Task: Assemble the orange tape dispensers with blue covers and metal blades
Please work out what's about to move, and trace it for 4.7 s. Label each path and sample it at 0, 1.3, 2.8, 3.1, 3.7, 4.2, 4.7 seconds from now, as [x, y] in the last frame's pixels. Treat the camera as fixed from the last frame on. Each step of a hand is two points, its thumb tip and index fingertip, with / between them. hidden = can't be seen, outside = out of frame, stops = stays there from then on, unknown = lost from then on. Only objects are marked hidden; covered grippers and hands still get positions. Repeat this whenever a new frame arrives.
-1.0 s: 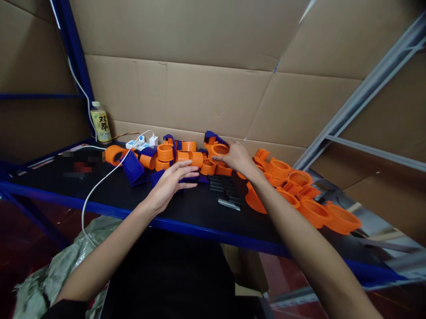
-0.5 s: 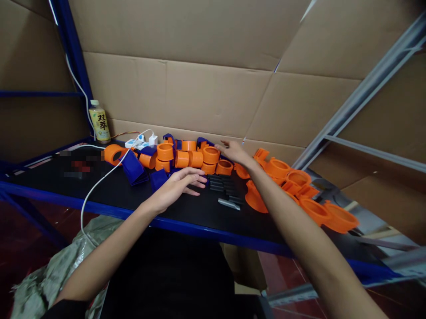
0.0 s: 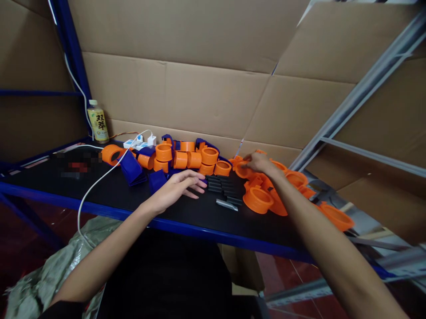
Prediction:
orange tape dispenser body: hidden [185, 197] [188, 208] [188, 208] [191, 217] [192, 220] [192, 216]
metal blade: hidden hidden hidden [222, 203] [214, 187] [213, 188] [207, 182]
left hand: [201, 176]/[206, 178] [193, 164]/[199, 171] [204, 180]/[203, 179] [204, 181]/[203, 180] [210, 190]/[209, 190] [212, 193]/[211, 193] [208, 186]/[206, 188]

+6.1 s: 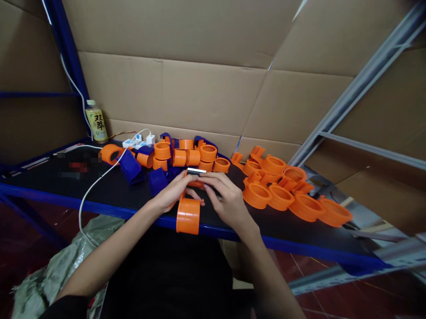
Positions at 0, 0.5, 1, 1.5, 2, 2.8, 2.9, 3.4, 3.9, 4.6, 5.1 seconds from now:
orange tape dispenser body: [188, 207] [170, 189] [168, 185] [168, 186] [168, 186] [179, 199] [183, 202] [187, 210] [185, 210] [190, 211] [200, 207]
metal blade: [196, 170] [172, 155] [169, 150] [172, 152] [172, 152] [189, 163] [193, 165] [194, 171] [193, 172] [195, 170] [200, 169]
black plastic roller: [195, 174] [173, 159] [170, 155] [172, 156] [172, 156] [188, 168] [191, 170] [194, 176] [192, 176] [194, 175] [200, 174]
small blue end cap: hidden hidden hidden hidden [197, 192] [212, 175] [211, 175] [205, 180] [204, 180] [207, 176] [213, 175]
left hand: [199, 175]/[200, 175] [172, 154]/[181, 161] [166, 149]/[174, 154] [168, 150]/[177, 157] [169, 151]/[175, 156] [185, 160]/[191, 167] [190, 163]/[195, 169] [201, 175]/[201, 175] [201, 183]/[201, 178] [206, 180]/[201, 176] [201, 185]/[205, 170]
right hand: [207, 186]/[197, 180] [191, 190]/[184, 180] [193, 189]/[192, 177] [192, 188]/[197, 176] [195, 191]/[195, 189] [211, 179]/[209, 170] [212, 177]/[209, 170] [206, 174]/[203, 174] [204, 175]/[204, 173] [204, 181]/[206, 167] [209, 181]/[207, 166]

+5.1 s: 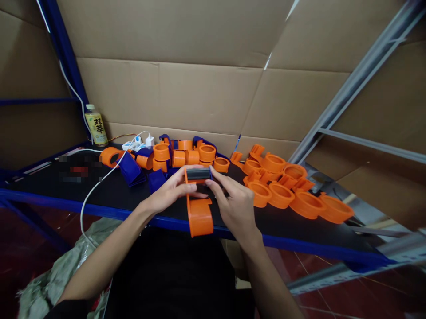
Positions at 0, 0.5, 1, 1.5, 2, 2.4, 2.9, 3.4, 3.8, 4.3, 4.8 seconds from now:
orange tape dispenser body: [199, 207] [189, 199] [183, 177] [150, 170] [161, 173] [186, 183] [192, 187] [188, 193] [195, 192] stops
metal blade: [198, 169] hidden hidden hidden hidden hidden hidden hidden [186, 172] [184, 174] [186, 176]
black plastic roller: [198, 175] [192, 167] hidden hidden hidden hidden hidden hidden hidden hidden hidden
small blue end cap: [211, 175] [199, 173] [165, 158] [134, 144] [148, 143] [172, 159] [179, 164] [177, 166] [187, 187] [187, 191] [189, 192]
blue dispenser cover: hidden hidden hidden hidden hidden [198, 163] [202, 175] [197, 180] [209, 200] [209, 198] [209, 196]
left hand: [199, 185]/[204, 170] [191, 173]/[194, 163] [163, 145]/[182, 148] [137, 135]/[157, 135] [148, 137]/[165, 144] [175, 157]/[178, 156] [183, 162]/[180, 159] [188, 168]/[183, 161] [204, 199]/[194, 167] [203, 201]/[190, 165] [201, 201]/[191, 166]
right hand: [208, 181]/[205, 166] [203, 188]/[201, 170] [190, 177]/[182, 172] [165, 171]/[169, 173] [175, 164]/[171, 158] [207, 165]/[202, 161] [210, 179]/[204, 171] [204, 181]/[200, 176] [207, 177]/[206, 178] [207, 182]/[207, 180] [207, 183]/[208, 179]

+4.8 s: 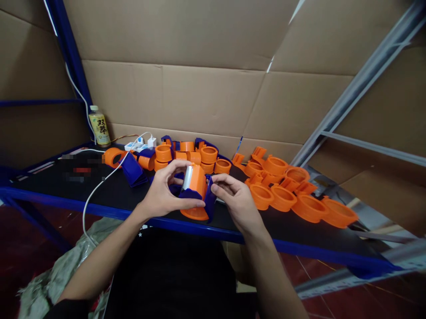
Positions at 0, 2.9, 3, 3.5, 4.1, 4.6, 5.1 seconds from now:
orange tape dispenser body: [195, 193] [237, 168] stops
blue dispenser cover: [210, 198] [229, 157] stops
orange tape dispenser body: [274, 165] [266, 151] [260, 154] [189, 194] [187, 198] [186, 202] [187, 204]
left hand: [202, 203]/[193, 168] [202, 180]/[209, 181] [201, 177]/[206, 174] [191, 165]/[192, 165] [192, 169]/[194, 168] [196, 172]/[196, 173] [199, 175]/[196, 177]
right hand: [209, 185]/[210, 181] [264, 155]/[273, 151] unknown

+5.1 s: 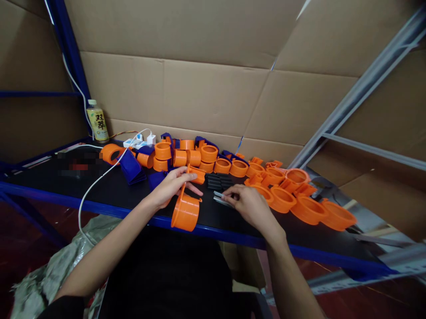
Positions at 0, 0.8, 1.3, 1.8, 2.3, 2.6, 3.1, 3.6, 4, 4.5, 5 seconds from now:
orange tape dispenser body: [187, 204] [189, 218] [186, 210] [190, 213] [195, 216] [188, 209] [170, 187] [169, 190] [169, 190] [169, 193] [181, 204]
metal blade: [220, 195] [207, 183] [203, 178] [203, 179] [203, 178] [196, 173] [174, 151] [176, 154] [176, 155] [180, 157] [193, 166]
black plastic roller: hidden hidden hidden [221, 184] [205, 182] [199, 178] [174, 156] [175, 159] [175, 160] [179, 162] [191, 171]
left hand: [200, 174]/[197, 176] [210, 189]/[208, 190] [203, 180]/[204, 182] [206, 183]/[203, 183] [208, 184]/[207, 183] [199, 174]/[202, 176] [172, 151]/[180, 156] [171, 154]/[182, 158] [172, 155]/[184, 159] [176, 156]/[186, 161] [190, 164]/[195, 166]
right hand: [225, 194]/[223, 196] [210, 184]/[209, 184] [233, 191]/[228, 187] [222, 186]/[224, 181] [209, 183]/[212, 184] [207, 186]/[201, 177] [193, 184]/[187, 175] [192, 184]/[189, 171] [194, 183]/[190, 173] [199, 178]/[192, 171] [203, 176]/[204, 163]

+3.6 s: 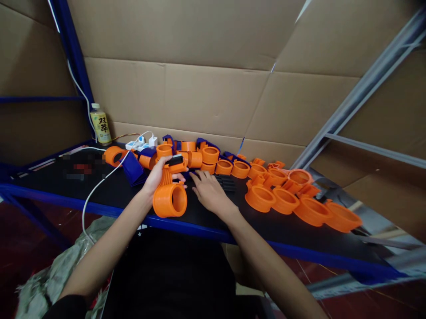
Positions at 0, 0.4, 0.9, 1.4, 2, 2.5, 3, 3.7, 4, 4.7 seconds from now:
orange tape dispenser body: [170, 191] [170, 192] [170, 194] [182, 205] [177, 208] [181, 209] [181, 211] [180, 213] stops
metal blade: [176, 156] [176, 156] [180, 159] [193, 167] [195, 170] [196, 172] stops
black plastic roller: [176, 160] [176, 162] [179, 164] [192, 173] [193, 176] [195, 177] stops
small blue end cap: hidden hidden hidden [206, 173] [206, 177] [209, 181] [204, 183] [206, 182] [206, 181] [204, 185]
left hand: [172, 156]/[182, 159] [173, 156]/[184, 161] [176, 158]/[186, 163] [191, 165]/[196, 168] [193, 169]/[197, 173] [195, 169]/[200, 175] [198, 183]/[200, 177] [200, 184]/[201, 178] stops
right hand: [193, 186]/[190, 173] [195, 185]/[191, 175] [199, 179]/[193, 173] [204, 178]/[205, 165] [204, 186]/[206, 163] [212, 183]/[210, 167] [205, 190]/[203, 171] [207, 188]/[207, 171] [207, 188]/[207, 171] [206, 191]/[204, 171]

